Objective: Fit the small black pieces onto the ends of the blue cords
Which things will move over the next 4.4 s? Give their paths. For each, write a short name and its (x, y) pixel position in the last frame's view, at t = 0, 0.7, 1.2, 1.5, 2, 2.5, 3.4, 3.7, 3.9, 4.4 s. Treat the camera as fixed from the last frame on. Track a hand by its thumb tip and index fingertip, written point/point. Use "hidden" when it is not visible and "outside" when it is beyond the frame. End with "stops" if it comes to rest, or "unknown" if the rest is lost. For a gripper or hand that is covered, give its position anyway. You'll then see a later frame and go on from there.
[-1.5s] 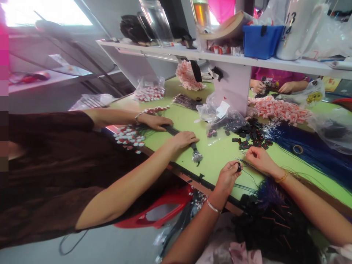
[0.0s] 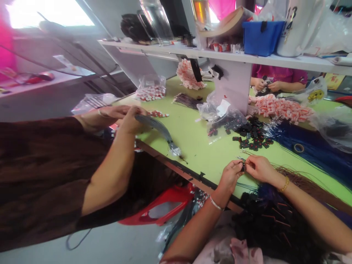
small black plastic connector: hidden hidden hidden hidden hidden hidden (229, 158) (231, 160) (232, 161) (234, 163)
left hand: (244, 164)/(243, 163) (312, 252)/(312, 221) (238, 165)/(242, 162) (223, 179)/(228, 170) (226, 169)/(228, 165) (233, 144)/(236, 141) (229, 158)/(229, 153) (231, 159)/(232, 155) (231, 160)/(233, 156) (234, 162)/(232, 159)
right hand: (248, 165)/(249, 168) (237, 178)/(238, 179) unknown

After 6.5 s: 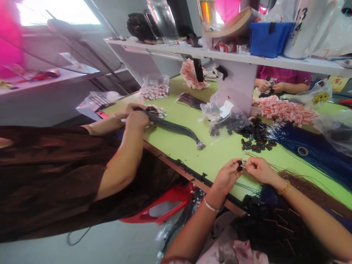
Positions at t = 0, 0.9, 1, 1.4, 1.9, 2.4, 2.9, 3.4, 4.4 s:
thin blue cord: (265, 184) (265, 185) (265, 185) (265, 185) (263, 174) (262, 173) (261, 173) (262, 173) (263, 181)
thin blue cord: hidden hidden hidden hidden hidden hidden hidden (270, 166) (269, 179)
right hand: (248, 168)/(249, 172) (246, 168)/(249, 173) (246, 167)/(248, 172) (248, 164)/(249, 168) (260, 156)/(259, 158) (259, 155)/(258, 157) (259, 155)/(259, 156) (251, 150)/(250, 150) (251, 164)/(252, 166)

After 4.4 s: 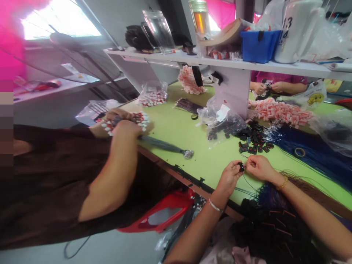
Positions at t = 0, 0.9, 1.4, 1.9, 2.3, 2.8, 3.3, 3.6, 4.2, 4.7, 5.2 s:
small black plastic connector: hidden hidden hidden hidden hidden (227, 155) (233, 163) (233, 167) (230, 164) (233, 166) (233, 167)
left hand: (242, 166)/(240, 163) (245, 168)/(242, 166) (294, 225)/(301, 210) (245, 170)/(251, 164) (240, 154)/(244, 150) (230, 157)/(230, 151) (235, 162)/(236, 159) (235, 163)/(233, 163) (228, 162)/(229, 162) (233, 167)/(233, 160) (234, 169)/(234, 162)
right hand: (249, 166)/(250, 169) (249, 168)/(250, 171) (244, 173)/(247, 175) (228, 181)/(228, 181) (233, 173)/(231, 174) (237, 162)/(241, 160) (235, 168)/(238, 173) (237, 169)/(238, 171) (240, 167)/(240, 169) (241, 170)/(242, 172) (240, 171)/(241, 173)

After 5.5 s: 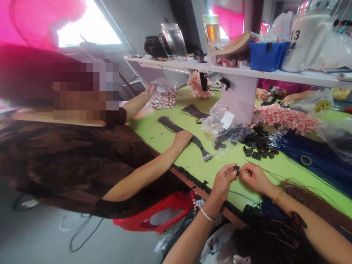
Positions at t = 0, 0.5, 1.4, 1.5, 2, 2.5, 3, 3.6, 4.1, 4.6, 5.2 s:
small black plastic connector: (237, 170) (235, 172) (239, 173) (240, 171) (243, 172) (243, 174) (242, 174) (243, 174) stops
thin dark cord: (259, 194) (256, 184) (256, 190) (257, 189) (256, 195) (256, 196) (257, 188) (257, 188) (255, 191) (256, 192) (258, 194)
thin blue cord: hidden (269, 183) (267, 188) (267, 189) (267, 196) (266, 196) (264, 182) (264, 182) (264, 192) hidden hidden
thin blue cord: hidden hidden hidden hidden hidden hidden hidden (272, 179) (271, 191) stops
left hand: (239, 173)/(237, 166) (237, 174)/(235, 167) (240, 172)/(238, 168) (241, 170)/(240, 167) (243, 171)/(242, 168) (246, 173)/(242, 171) (244, 173)/(241, 171) (245, 172)/(242, 170) (245, 172)/(243, 169) (245, 173)/(242, 169) (247, 174)/(244, 171)
right hand: (243, 175)/(243, 178) (252, 162)/(251, 166) (250, 168)/(250, 171) (249, 171)/(250, 174) (249, 176)/(252, 179) (248, 175)/(249, 179) (256, 163)/(256, 166) (254, 161)/(254, 164) (251, 172)/(253, 176) (251, 173)/(252, 177) (251, 175)/(252, 179)

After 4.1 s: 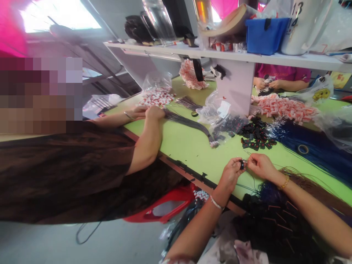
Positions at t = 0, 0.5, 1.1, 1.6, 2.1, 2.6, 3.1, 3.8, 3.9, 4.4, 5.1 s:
small black plastic connector: hidden hidden hidden hidden hidden (238, 145) (237, 164) (240, 168) stops
thin dark cord: hidden hidden hidden hidden hidden (261, 185) (259, 187) (258, 187) (257, 188) (258, 187) (254, 182)
left hand: (243, 163)/(241, 160) (243, 164)/(240, 161) (245, 165)/(242, 162) (288, 218)/(301, 216) (247, 151)/(251, 148) (240, 148)/(241, 144) (237, 164)/(237, 160) (240, 167)/(239, 164) stops
right hand: (249, 163)/(251, 167) (249, 164)/(250, 168) (249, 165)/(250, 170) (242, 175)/(245, 177) (237, 180)/(237, 182) (246, 169)/(245, 170) (245, 171)/(246, 173) (244, 171)/(247, 174) (244, 170)/(245, 173) (243, 170)/(244, 173) (248, 160)/(248, 162)

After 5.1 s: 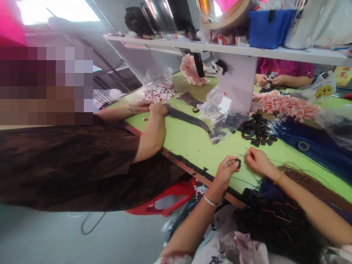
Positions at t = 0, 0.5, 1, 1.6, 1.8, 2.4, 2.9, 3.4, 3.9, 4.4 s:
thin blue cord: (265, 175) (264, 178) (263, 179) (264, 180) (264, 180) (261, 169) (262, 170) (263, 167) (263, 169) (263, 175)
thin blue cord: hidden hidden hidden hidden hidden hidden hidden (273, 160) (270, 166) (269, 174)
right hand: (248, 156)/(248, 158) (248, 162)/(249, 166) (247, 163)/(249, 167) (247, 162)/(248, 166) (247, 162)/(247, 167) (254, 152)/(254, 154) (252, 150)/(251, 153) (255, 144)/(256, 146) (252, 151)/(254, 154) (250, 158)/(254, 163)

